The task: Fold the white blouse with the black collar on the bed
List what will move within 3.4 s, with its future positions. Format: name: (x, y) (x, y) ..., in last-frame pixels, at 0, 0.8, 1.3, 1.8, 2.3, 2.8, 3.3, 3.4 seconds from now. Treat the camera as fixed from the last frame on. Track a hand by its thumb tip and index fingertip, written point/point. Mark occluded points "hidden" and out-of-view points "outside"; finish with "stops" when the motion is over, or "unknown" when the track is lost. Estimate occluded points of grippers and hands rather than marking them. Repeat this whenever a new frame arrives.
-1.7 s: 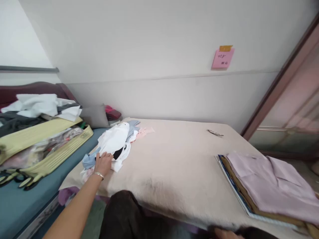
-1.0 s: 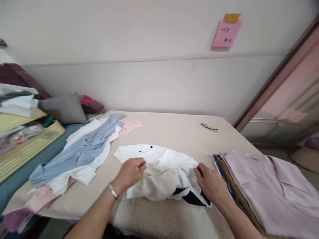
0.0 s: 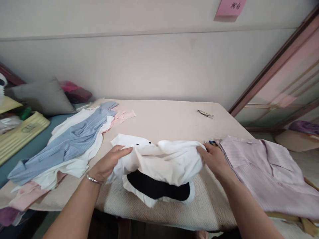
left hand: (134, 150)/(137, 155) (130, 148)/(122, 152) (129, 152)/(133, 149) (134, 184)/(145, 169) (138, 156)/(135, 159) (140, 151)/(137, 154) stops
right hand: (197, 149)/(198, 155) (194, 156)/(200, 159) (179, 175)/(181, 170) (179, 199)/(166, 189) (170, 197)/(164, 187) (168, 183)/(162, 182) (178, 162)/(178, 169) (179, 161)/(179, 167)

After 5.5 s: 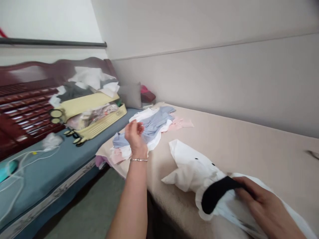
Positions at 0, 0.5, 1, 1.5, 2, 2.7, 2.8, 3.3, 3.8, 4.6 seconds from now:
white blouse with black collar: hidden (230, 191) (231, 192) (236, 188) (227, 188) (241, 192) (249, 199) (234, 200) (229, 196) (219, 191)
left hand: (138, 123)/(137, 122) (216, 176)/(215, 174) (217, 168)/(216, 163) (238, 193)/(240, 186) (219, 167)/(213, 167) (220, 175)/(213, 166) (210, 170)/(204, 156) (213, 171)/(207, 166) (209, 162)/(204, 160) (206, 161)/(199, 157)

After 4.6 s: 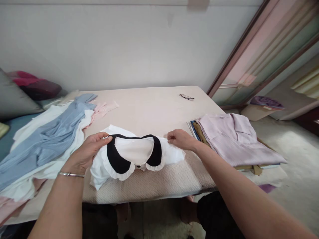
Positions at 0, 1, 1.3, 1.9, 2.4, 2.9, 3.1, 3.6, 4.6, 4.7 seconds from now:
white blouse with black collar: (136, 154) (134, 152) (134, 150) (131, 156) hidden hidden hidden (131, 119) (142, 131) (143, 131)
left hand: (114, 139)/(112, 138) (108, 136)/(106, 136) (108, 137)/(107, 136) (95, 147)/(98, 143) unknown
right hand: (170, 142)/(171, 143) (169, 136)/(168, 135) (169, 135)/(172, 136) (177, 129)/(180, 133) unknown

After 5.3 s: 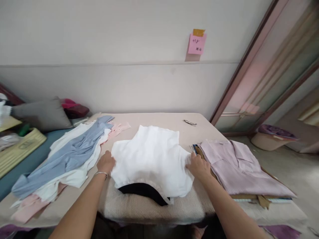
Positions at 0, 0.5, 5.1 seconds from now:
left hand: (112, 156)/(109, 154) (183, 203)/(181, 187) (141, 127)/(140, 127)
right hand: (189, 163)/(193, 158) (204, 166)/(203, 163) (158, 126)/(156, 126)

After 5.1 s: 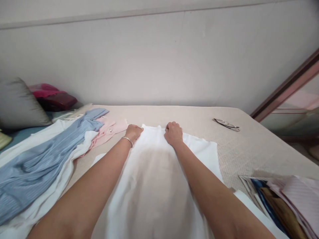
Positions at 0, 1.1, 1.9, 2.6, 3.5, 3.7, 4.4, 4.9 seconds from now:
white blouse with black collar: (159, 186) (161, 190) (158, 190) (162, 199) (158, 210) (161, 213) (146, 215) (147, 203)
right hand: (169, 129)/(167, 129) (176, 126)/(177, 129) (172, 128)/(174, 122) (185, 171)/(184, 152) outside outside (223, 175)/(222, 171) (213, 149)/(214, 147)

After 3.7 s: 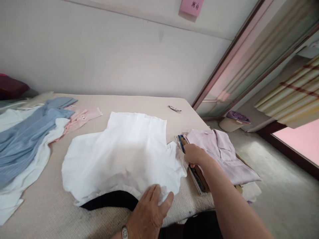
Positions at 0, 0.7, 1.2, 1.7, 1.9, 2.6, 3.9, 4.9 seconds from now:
white blouse with black collar: (130, 159) (120, 157) (122, 159) (119, 159) (119, 158) (114, 156) (115, 158) (119, 154)
left hand: (157, 211)/(171, 194) (164, 205)/(162, 175) (151, 172)/(146, 156) (149, 182)/(139, 165) (150, 183)/(140, 166) (132, 172)/(137, 165) (163, 210)/(151, 194) (131, 186)/(127, 186)
right hand: (185, 159)/(184, 157) (158, 130)/(160, 129) (163, 123)/(164, 123) (151, 116)/(152, 116) (148, 119)/(150, 118) (143, 184)/(153, 178) (130, 156)/(128, 152) (123, 162)/(122, 150)

